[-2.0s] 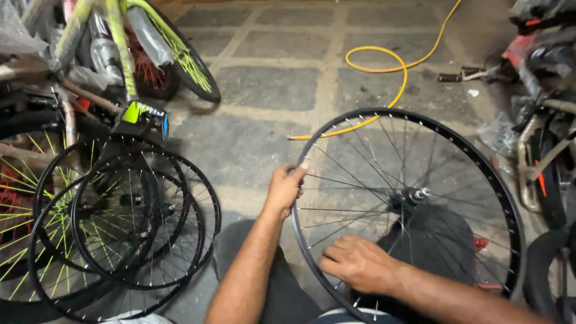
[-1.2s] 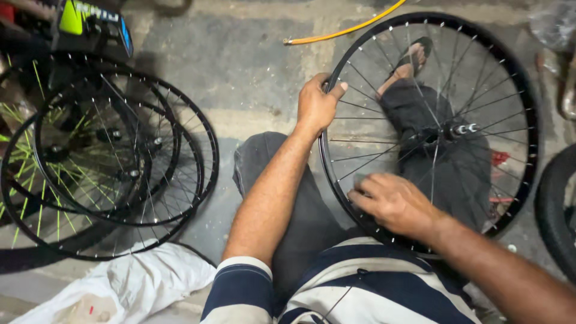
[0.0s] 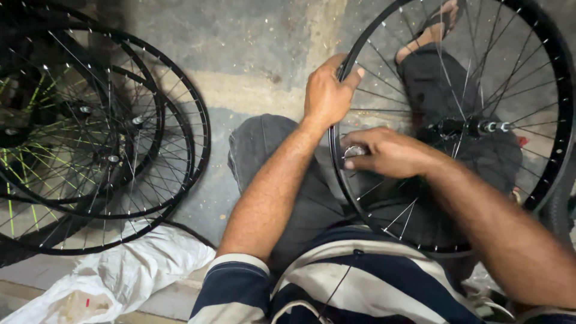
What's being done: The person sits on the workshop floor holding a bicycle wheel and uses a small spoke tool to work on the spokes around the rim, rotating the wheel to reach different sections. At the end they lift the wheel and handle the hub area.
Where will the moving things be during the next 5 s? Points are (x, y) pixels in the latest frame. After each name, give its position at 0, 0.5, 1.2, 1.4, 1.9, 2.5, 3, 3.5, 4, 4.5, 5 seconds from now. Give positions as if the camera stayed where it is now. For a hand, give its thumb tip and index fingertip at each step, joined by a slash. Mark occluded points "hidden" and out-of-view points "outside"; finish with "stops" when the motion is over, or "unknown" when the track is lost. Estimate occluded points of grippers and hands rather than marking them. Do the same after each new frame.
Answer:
black spoked bicycle wheel: (455, 126) (449, 126) (429, 122) (424, 121) (406, 134) (405, 128) (411, 119) (409, 121) (411, 121) (409, 121) (408, 126)
small round silver spoke wrench: (354, 152) (341, 159) (324, 169) (307, 177) (309, 185) (310, 181) (310, 178) (311, 180) (313, 181) (314, 183) (325, 172)
left hand: (361, 70)/(350, 58) (358, 71)/(347, 62) (321, 81)/(305, 63) (299, 92)/(285, 73) (300, 94)/(284, 76) (298, 49)/(300, 74) (307, 55)/(298, 44) (310, 54)/(301, 45) (312, 54)/(297, 43) (312, 55)/(305, 50) (320, 46)/(309, 50)
right hand: (350, 164)/(345, 148) (351, 168)/(356, 159) (333, 173)/(332, 162) (313, 186)/(312, 170) (316, 196)/(312, 180) (315, 192)/(310, 184) (321, 180)/(322, 168) (314, 192)/(312, 186) (312, 198)/(306, 184) (320, 203)/(318, 185) (320, 204)/(313, 183)

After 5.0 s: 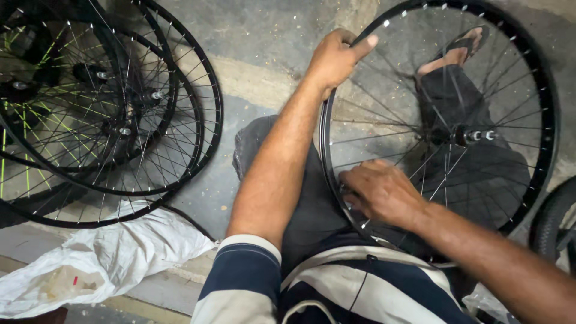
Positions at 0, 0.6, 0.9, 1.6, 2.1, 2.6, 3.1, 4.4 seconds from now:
black spoked bicycle wheel: (445, 135) (469, 124) (468, 129) (461, 125) stops
small round silver spoke wrench: (360, 169) (382, 155) (348, 161) (348, 158) (350, 158) (348, 159) (352, 159) (355, 155)
left hand: (370, 44)/(354, 47) (377, 52)/(365, 41) (370, 57)/(357, 48) (372, 51)/(357, 39) stops
right hand: (351, 200)/(346, 178) (385, 171)/(386, 158) (350, 161)/(350, 154) (355, 163)/(348, 152) (361, 164)/(356, 156) (350, 158)/(353, 153) (350, 171)/(356, 154) (355, 164)/(357, 149)

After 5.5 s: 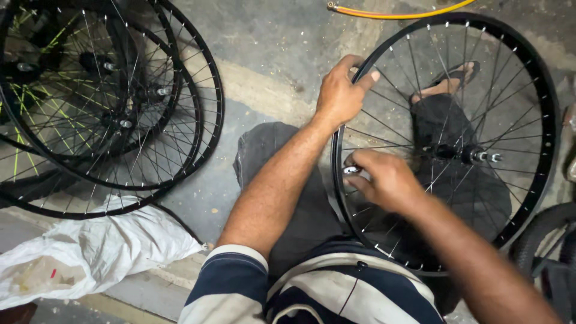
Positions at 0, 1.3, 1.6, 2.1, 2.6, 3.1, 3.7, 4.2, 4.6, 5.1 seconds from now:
black spoked bicycle wheel: (452, 150) (456, 154) (454, 152) (442, 157) (457, 148) (465, 148) (461, 155) (484, 145) (471, 122) (468, 117)
small round silver spoke wrench: (351, 169) (367, 209) (361, 209) (376, 221) (392, 235) (391, 233) (382, 228) (390, 240) (368, 147) (345, 142)
left hand: (376, 74)/(362, 61) (379, 74)/(365, 65) (379, 74)/(365, 64) (384, 59)/(371, 69) (380, 76)/(365, 70) (386, 76)/(372, 68) (374, 64)/(359, 56) (362, 57)/(354, 49) (351, 51)/(339, 44) (363, 49)/(351, 41)
right hand: (345, 183)/(349, 165) (367, 222)/(358, 203) (367, 222)/(364, 212) (367, 236)/(373, 227) (396, 247)/(396, 236) (395, 247)/(391, 233) (397, 261)/(392, 245) (400, 254)/(384, 238) (368, 166)/(367, 148) (344, 148)/(349, 141)

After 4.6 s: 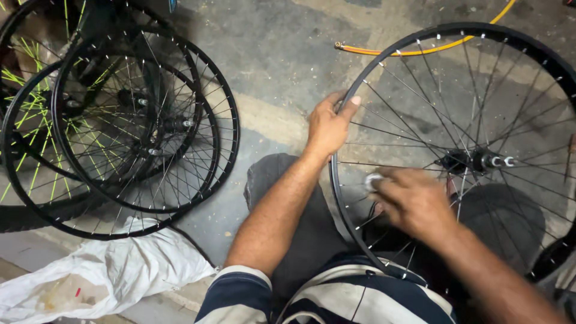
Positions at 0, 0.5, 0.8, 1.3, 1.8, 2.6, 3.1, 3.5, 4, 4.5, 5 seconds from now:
small round silver spoke wrench: (373, 183) (353, 176) (352, 172) (357, 179) (353, 178) (357, 179) (354, 174) (355, 170) (359, 167) (359, 178) (363, 177)
left hand: (357, 98)/(347, 90) (367, 95)/(357, 88) (369, 95)/(357, 87) (371, 96)/(360, 89) (369, 93)/(358, 88) (368, 93)/(358, 89) (364, 89)/(367, 89) (361, 90)/(365, 90) (363, 90)/(364, 89) (367, 93)/(369, 93) (367, 93)/(367, 93)
right hand: (375, 199)/(373, 183) (352, 182)/(357, 176) (353, 187)/(352, 171) (354, 187)/(354, 166) (359, 184)/(362, 171) (363, 184)/(362, 173) (354, 182)/(357, 165) (356, 181)/(354, 175) (366, 173)/(369, 163) (364, 196)/(363, 183) (366, 192)/(365, 173)

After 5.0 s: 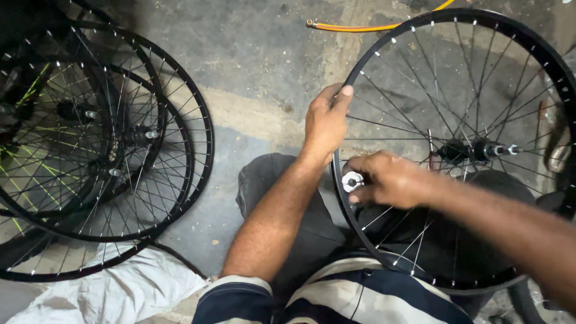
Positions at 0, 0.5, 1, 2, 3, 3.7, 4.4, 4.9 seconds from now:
small round silver spoke wrench: (352, 182) (351, 184) (352, 187) (359, 189) (352, 188) (355, 191) (392, 196) (357, 192)
left hand: (349, 90)/(348, 88) (350, 92)/(349, 89) (351, 94)/(351, 92) (351, 91)/(347, 89) (353, 91)/(349, 88) (361, 74)/(357, 87) (362, 92)/(347, 79) (359, 89)/(350, 81)
right hand: (357, 198)/(354, 176) (355, 191)/(344, 173) (358, 206)/(360, 192) (360, 205)/(353, 184) (364, 196)/(363, 184) (357, 207)/(355, 183) (397, 214)/(394, 196) (374, 200)/(364, 189)

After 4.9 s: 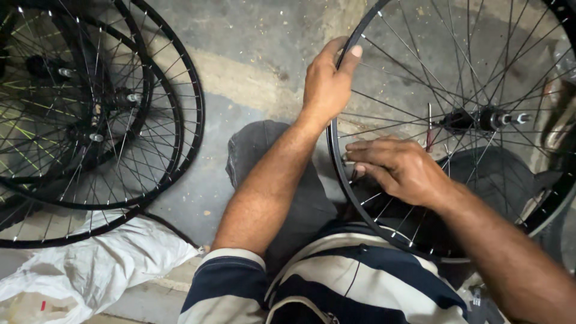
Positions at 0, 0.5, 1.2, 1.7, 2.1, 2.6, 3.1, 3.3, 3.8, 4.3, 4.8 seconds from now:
black spoked bicycle wheel: (468, 120) (465, 118) (460, 117) (461, 117) (461, 117) (464, 117) (460, 116) (464, 118) (465, 116) (457, 132) (469, 121)
small round silver spoke wrench: (348, 159) (354, 157) (350, 158) (347, 156) (351, 160) (349, 159) (347, 158) (348, 161) (347, 158) (354, 193) (351, 157)
right hand: (365, 168)/(356, 157) (350, 182)/(342, 153) (351, 172)/(345, 149) (355, 170)/(356, 165) (357, 175)/(351, 152) (365, 168)/(359, 159) (352, 161)/(354, 152) (358, 169)/(362, 156) (357, 172)/(360, 151) (359, 196)/(357, 186) (352, 163)/(354, 152)

